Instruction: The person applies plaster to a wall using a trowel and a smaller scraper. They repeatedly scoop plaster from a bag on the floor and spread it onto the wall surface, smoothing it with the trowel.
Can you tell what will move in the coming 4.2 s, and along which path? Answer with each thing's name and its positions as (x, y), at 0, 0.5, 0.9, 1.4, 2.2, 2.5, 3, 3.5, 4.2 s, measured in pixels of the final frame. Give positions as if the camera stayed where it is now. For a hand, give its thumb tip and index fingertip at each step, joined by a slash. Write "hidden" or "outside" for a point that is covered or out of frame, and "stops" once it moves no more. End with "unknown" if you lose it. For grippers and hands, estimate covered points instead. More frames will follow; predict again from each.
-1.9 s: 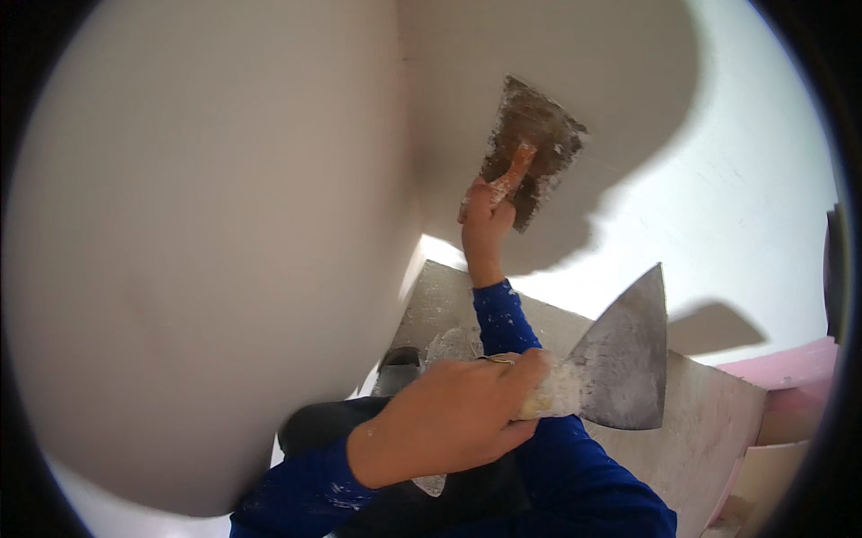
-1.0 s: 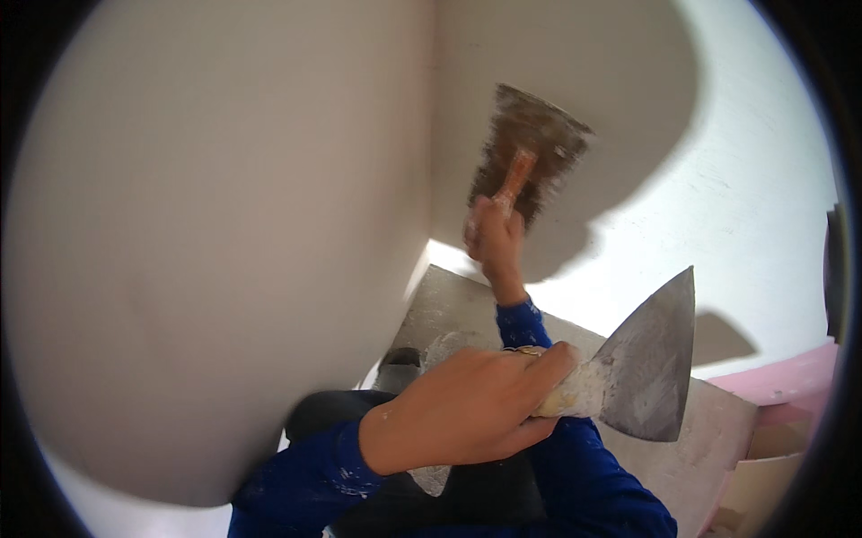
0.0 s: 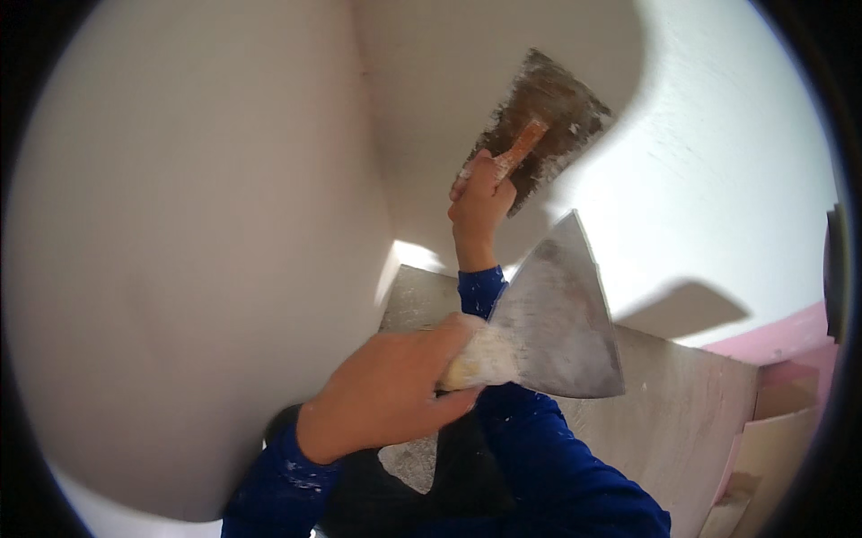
rectangular plastering trowel with wooden handle: (536, 132) (499, 179) (164, 150) (137, 154) (144, 166) (112, 173) (88, 162) (84, 165) (72, 175)
triangular metal scraper: (541, 331) (269, 263) (91, 227) (65, 225) (78, 229) (59, 224) (45, 214) (55, 219) (38, 212)
left hand: (473, 395)/(469, 330) (232, 298)/(244, 259) (91, 253)/(97, 229) (67, 251)/(72, 228) (71, 245)/(78, 228) (58, 241)/(62, 224) (46, 232)/(50, 218) (51, 235)/(55, 222) (37, 224)/(40, 213)
right hand: (480, 154)/(463, 165) (484, 183)/(471, 199) (159, 176)/(160, 189) (130, 175)/(132, 181) (144, 183)/(144, 196) (111, 191)/(112, 198) (85, 178)/(87, 182) (84, 176)/(85, 179) (71, 188)/(72, 193)

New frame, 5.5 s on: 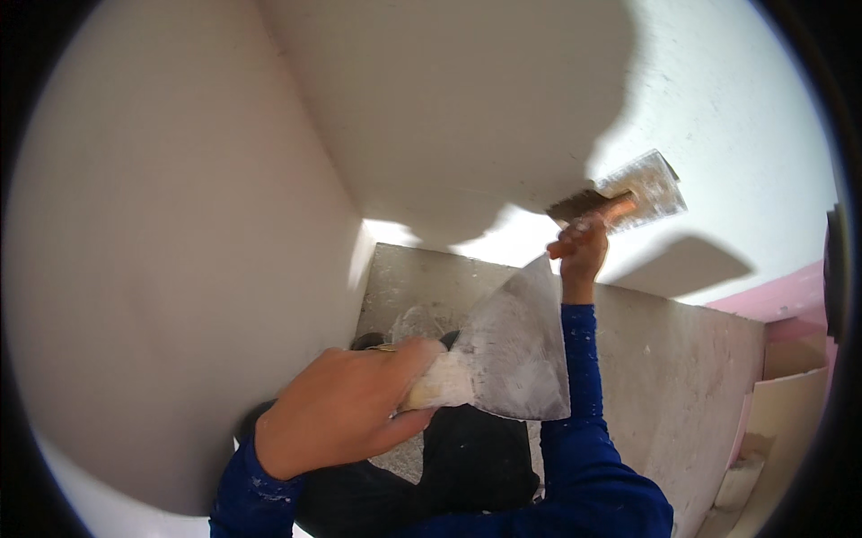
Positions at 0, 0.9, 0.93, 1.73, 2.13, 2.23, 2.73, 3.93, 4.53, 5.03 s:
rectangular plastering trowel with wooden handle: (620, 202) (592, 224) (591, 224) (612, 220) (622, 222) (624, 222) (636, 224) (665, 232) (676, 234) (685, 237)
triangular metal scraper: (504, 358) (429, 122) (431, 121) (463, 109) (475, 108) (481, 107) (497, 103) (535, 137) (557, 136) (569, 145)
left hand: (443, 422)/(441, 360) (402, 153)/(397, 127) (404, 153)/(398, 126) (429, 144)/(426, 112) (441, 142)/(439, 109) (445, 142)/(443, 109) (462, 140)/(460, 106) (490, 155)/(492, 127) (515, 155)/(518, 127) (528, 160)/(532, 132)
right hand: (598, 217)/(587, 225) (555, 236)/(545, 250) (557, 237)/(547, 251) (577, 242)/(563, 260) (589, 245)/(575, 259) (591, 246)/(577, 259) (604, 248)/(590, 263) (635, 254)/(622, 267) (647, 258)/(636, 271) (656, 259)/(645, 273)

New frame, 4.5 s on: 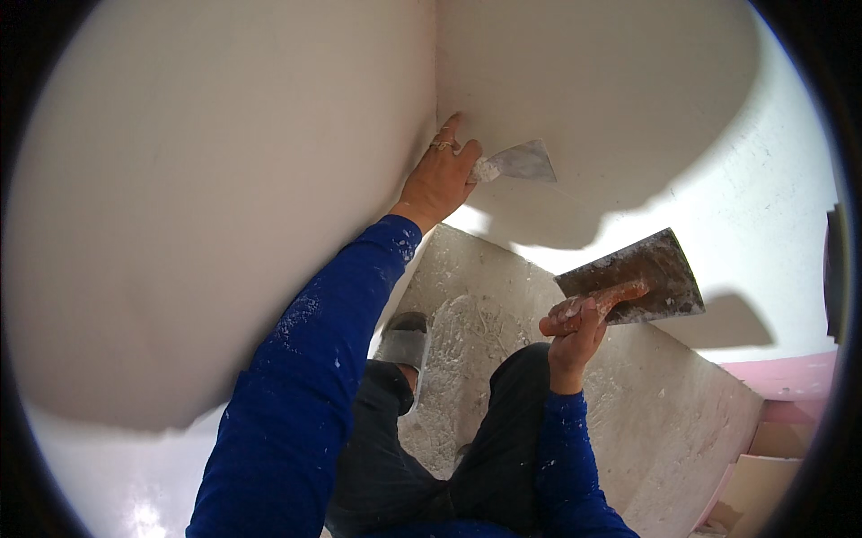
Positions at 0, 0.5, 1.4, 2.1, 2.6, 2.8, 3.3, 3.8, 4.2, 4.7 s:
rectangular plastering trowel with wooden handle: (633, 282) (647, 288) (697, 299) (521, 120) (529, 123) (588, 178) (520, 117) (559, 136) (521, 130) (521, 123)
triangular metal scraper: (517, 163) (530, 173) (539, 228) (467, 336) (454, 347) (467, 339) (476, 326) (471, 326) (484, 325) (488, 323)
left hand: (473, 177)/(475, 152) (485, 184)/(489, 158) (489, 245)/(492, 225) (431, 362)/(424, 347) (425, 378)/(416, 356) (430, 378)/(416, 355) (443, 367)/(434, 330) (432, 355)/(431, 338) (438, 354)/(439, 320) (458, 370)/(450, 315)
right hand: (591, 301)/(576, 312) (604, 305)/(589, 318) (653, 307)/(638, 316) (485, 154)/(474, 165) (508, 156)/(496, 166) (542, 192)/(527, 201) (486, 146)/(478, 159) (526, 158)/(511, 175) (487, 160)/(480, 171) (490, 148)/(482, 161)

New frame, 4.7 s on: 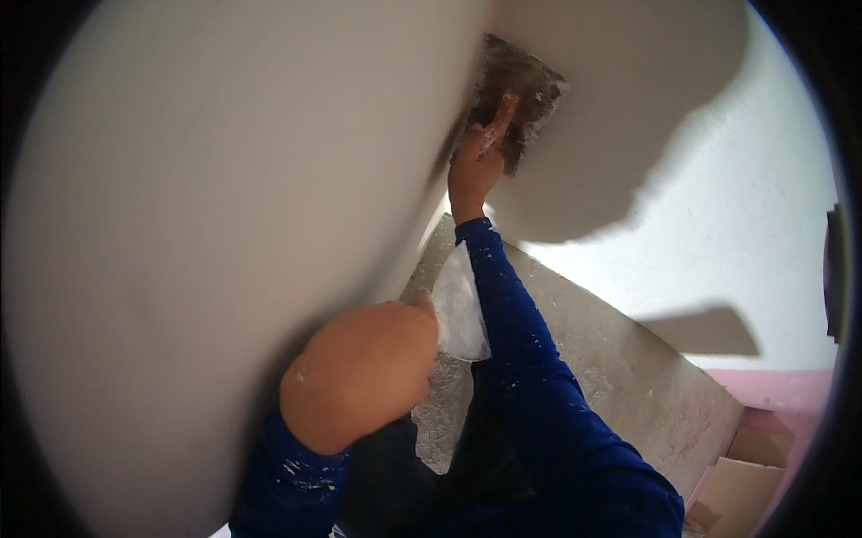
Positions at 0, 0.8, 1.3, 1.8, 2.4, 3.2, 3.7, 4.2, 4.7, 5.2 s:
rectangular plastering trowel with wooden handle: (509, 105) (502, 100) (665, 201) (669, 264) (497, 129) (671, 230) (677, 257) (686, 297) (641, 251) (756, 254)
triangular metal scraper: (458, 311) (473, 316) (454, 315) (478, 309) (506, 317) (464, 302) (449, 313) (464, 309) (480, 306) (484, 302)
left hand: (423, 360)/(417, 300) (438, 366)/(421, 318) (416, 357)/(403, 322) (440, 357)/(423, 312) (472, 366)/(444, 317) (430, 341)/(418, 296) (410, 339)/(405, 301) (426, 346)/(413, 308) (441, 348)/(426, 302) (441, 343)/(436, 294)
right hand: (475, 128)/(466, 141) (465, 118)/(458, 136) (631, 201)/(615, 198) (648, 266)/(632, 266) (467, 153)/(461, 163) (643, 238)/(630, 246) (657, 266)/(646, 261) (667, 302)/(654, 304) (635, 275)/(639, 293) (723, 272)/(712, 283)

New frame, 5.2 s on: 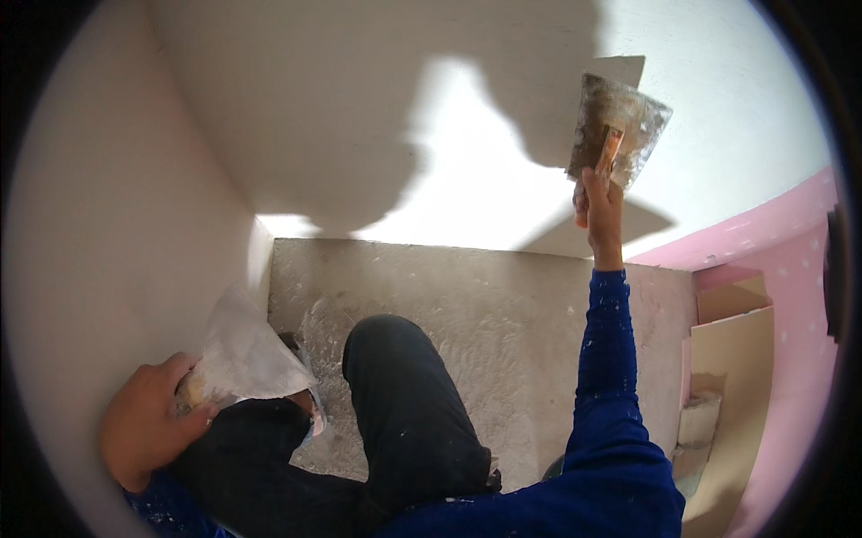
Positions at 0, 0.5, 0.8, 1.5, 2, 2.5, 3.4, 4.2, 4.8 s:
rectangular plastering trowel with wooden handle: (616, 133) (507, 155) (527, 193) (617, 131) (413, 179) (417, 202) (565, 141) (629, 119) (543, 364)
triangular metal scraper: (242, 356) (246, 351) (248, 351) (245, 343) (255, 342) (251, 336) (263, 331) (483, 270) (394, 293)
left hand: (211, 417)/(195, 370) (214, 413)/(199, 369) (213, 407)/(198, 363) (212, 399)/(194, 355) (221, 402)/(208, 362) (220, 394)/(205, 357) (238, 392)/(226, 340) (449, 302)/(443, 269) (400, 326)/(378, 310)
right hand: (576, 172)/(568, 192) (516, 192)/(524, 197) (517, 218)/(521, 232) (588, 167)/(582, 185) (416, 207)/(432, 219) (420, 221)/(439, 233) (546, 171)/(544, 161) (623, 152)/(617, 160) (537, 386)/(546, 363)

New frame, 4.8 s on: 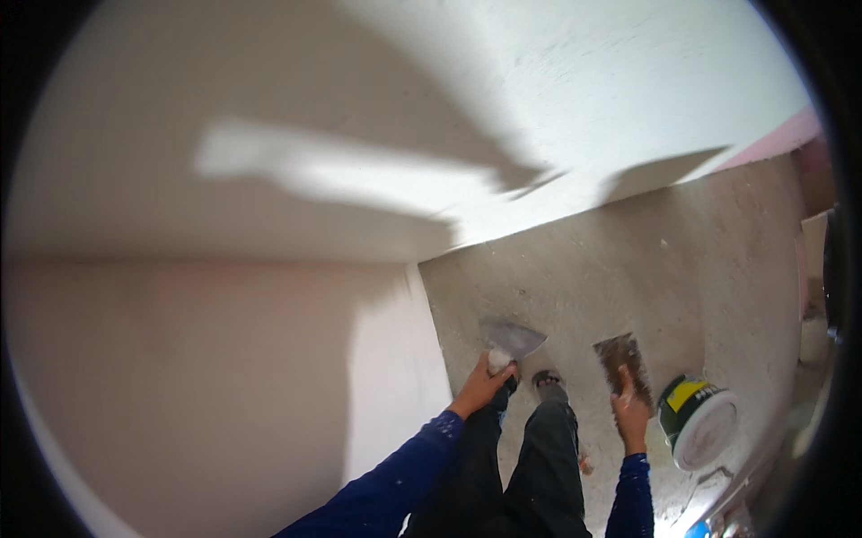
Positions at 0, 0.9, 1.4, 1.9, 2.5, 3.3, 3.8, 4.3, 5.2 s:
rectangular plastering trowel with wooden handle: (624, 373) outside outside hidden hidden hidden hidden hidden hidden
triangular metal scraper: (508, 343) (538, 492) outside hidden hidden hidden hidden hidden hidden
left hand: (513, 371)/(501, 354) (509, 513)/(513, 481) outside unknown
right hand: (614, 394)/(628, 369) outside outside unknown

